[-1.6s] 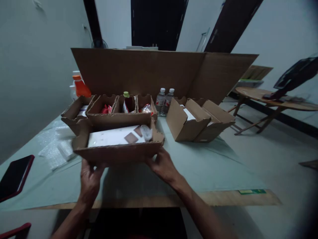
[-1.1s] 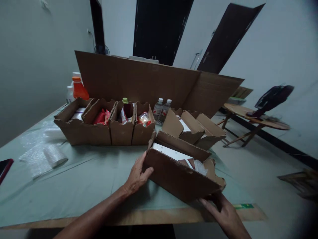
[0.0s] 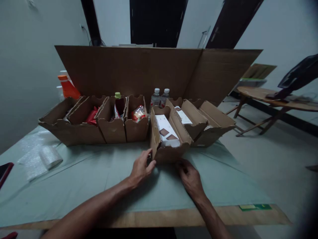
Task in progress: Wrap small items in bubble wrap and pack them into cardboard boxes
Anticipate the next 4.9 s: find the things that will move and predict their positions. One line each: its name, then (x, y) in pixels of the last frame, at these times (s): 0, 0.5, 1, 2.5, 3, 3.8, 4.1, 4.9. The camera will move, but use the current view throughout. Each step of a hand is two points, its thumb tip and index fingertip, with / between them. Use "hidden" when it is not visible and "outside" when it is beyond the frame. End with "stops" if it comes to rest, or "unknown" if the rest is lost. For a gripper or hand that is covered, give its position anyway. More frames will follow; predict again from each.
cardboard box with white carton: (169, 136) (159, 116) stops
cardboard box with cracker bag: (137, 119) (137, 119) (137, 119) (170, 165) (158, 145) (163, 144) (162, 143) (167, 150)
left hand: (154, 162)/(153, 150) (150, 146)/(150, 142) (128, 165)/(132, 163) (129, 172)/(135, 164) (127, 166)/(129, 151) (131, 169)/(133, 152) (131, 170)/(132, 152) (131, 172)/(133, 153)
right hand: (178, 165)/(176, 161) (179, 168)/(175, 166) (165, 156)/(163, 151) (183, 193)/(187, 185) (171, 161)/(175, 154) (171, 164)/(176, 157) (172, 164)/(177, 156) (175, 171)/(176, 172)

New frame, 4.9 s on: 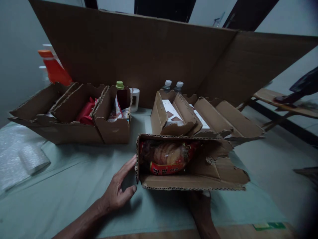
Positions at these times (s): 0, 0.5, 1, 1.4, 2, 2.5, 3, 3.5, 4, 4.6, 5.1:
cardboard box with cracker bag: (184, 163) (176, 151) (176, 151) (176, 153) (171, 157) stops
bubble wrap strip: (33, 159) (33, 159) (33, 159) (33, 159) (33, 159) (33, 159) (32, 152) (120, 205) (116, 206) (117, 219) (117, 205)
left hand: (135, 186)/(137, 161) (135, 184)/(136, 159) (135, 182)/(135, 158) (134, 182)/(136, 157) (131, 176)/(130, 153) (55, 179)/(59, 167) (31, 162)/(25, 152) outside/(115, 227) outside/(109, 227) (101, 185)/(103, 183) (68, 214)/(69, 193)
right hand: (185, 182)/(185, 182) (181, 174)/(188, 165) (182, 175)/(188, 165) (181, 174)/(186, 165) (185, 191)/(185, 182) (139, 203)/(137, 195) (140, 201)/(139, 195) (147, 203)/(143, 195) outside/(115, 232) outside (174, 207)/(163, 199)

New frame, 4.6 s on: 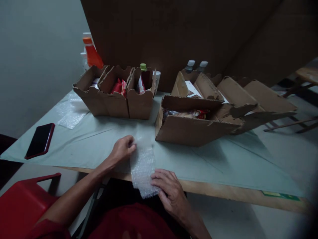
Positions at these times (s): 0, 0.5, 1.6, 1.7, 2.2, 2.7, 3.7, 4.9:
bubble wrap strip: (144, 167) (143, 160) (142, 159) (144, 159) (145, 151) (144, 150) (143, 141) (140, 151)
left hand: (132, 144)/(133, 144) (114, 155)/(112, 144) (118, 156)/(114, 151) (117, 157)/(115, 156) (134, 128)/(137, 122) (127, 183)/(141, 166) (135, 159)/(139, 148) (134, 149)/(133, 141)
right hand: (162, 187)/(150, 185) (190, 165)/(180, 160) (168, 158)/(168, 153) (166, 159)/(166, 158) (153, 180)/(149, 163) (149, 170)/(146, 168) (149, 158)/(141, 156) (145, 160)/(140, 152)

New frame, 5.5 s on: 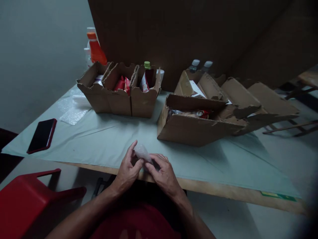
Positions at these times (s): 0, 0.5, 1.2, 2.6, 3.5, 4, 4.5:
cardboard box with cracker bag: (196, 122) (196, 122) (196, 122) (196, 125) (152, 141) (185, 132) (184, 125)
bubble wrap strip: (143, 154) (154, 170) (235, 148) hidden (173, 151) hidden hidden
left hand: (143, 159)/(136, 141) (153, 173)/(151, 151) (177, 128)/(187, 115) (174, 134)/(166, 115) (131, 151)/(125, 140) (158, 138)/(156, 121) (160, 131)/(155, 117)
right hand: (148, 164)/(145, 157) (159, 172)/(156, 167) (254, 150)/(252, 144) (209, 141)/(206, 138) (182, 163)/(181, 145) (200, 147)/(196, 143) (191, 144)/(189, 139)

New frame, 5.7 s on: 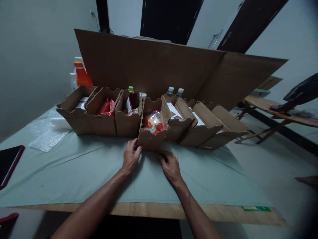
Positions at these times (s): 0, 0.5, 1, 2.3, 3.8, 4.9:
cardboard box with cracker bag: (154, 125) (155, 125) hidden (150, 119) stops
cardboard box with red and white pouch: (128, 115) (128, 115) (128, 115) (128, 115) (130, 115) (152, 167)
right hand: (160, 156)/(158, 153) (158, 160)/(156, 150) (158, 160)/(156, 151) (182, 128)/(178, 121) (145, 121)/(140, 116) (194, 185)/(182, 184)

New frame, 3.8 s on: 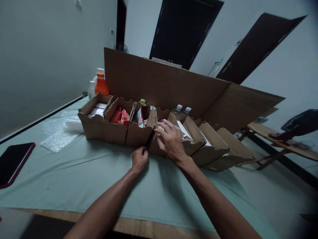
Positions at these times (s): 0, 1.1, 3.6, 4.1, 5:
cardboard box with red and white pouch: (141, 126) (159, 181) (173, 155) stops
curled bubble wrap piece: (74, 125) (74, 125) (74, 125) (71, 120) (136, 198)
left hand: (146, 150)/(148, 149) (112, 177)/(113, 162) (58, 131)/(62, 122) (66, 117)/(63, 118) (134, 195)/(131, 178)
right hand: (158, 136)/(153, 130) (208, 209)/(197, 206) unknown

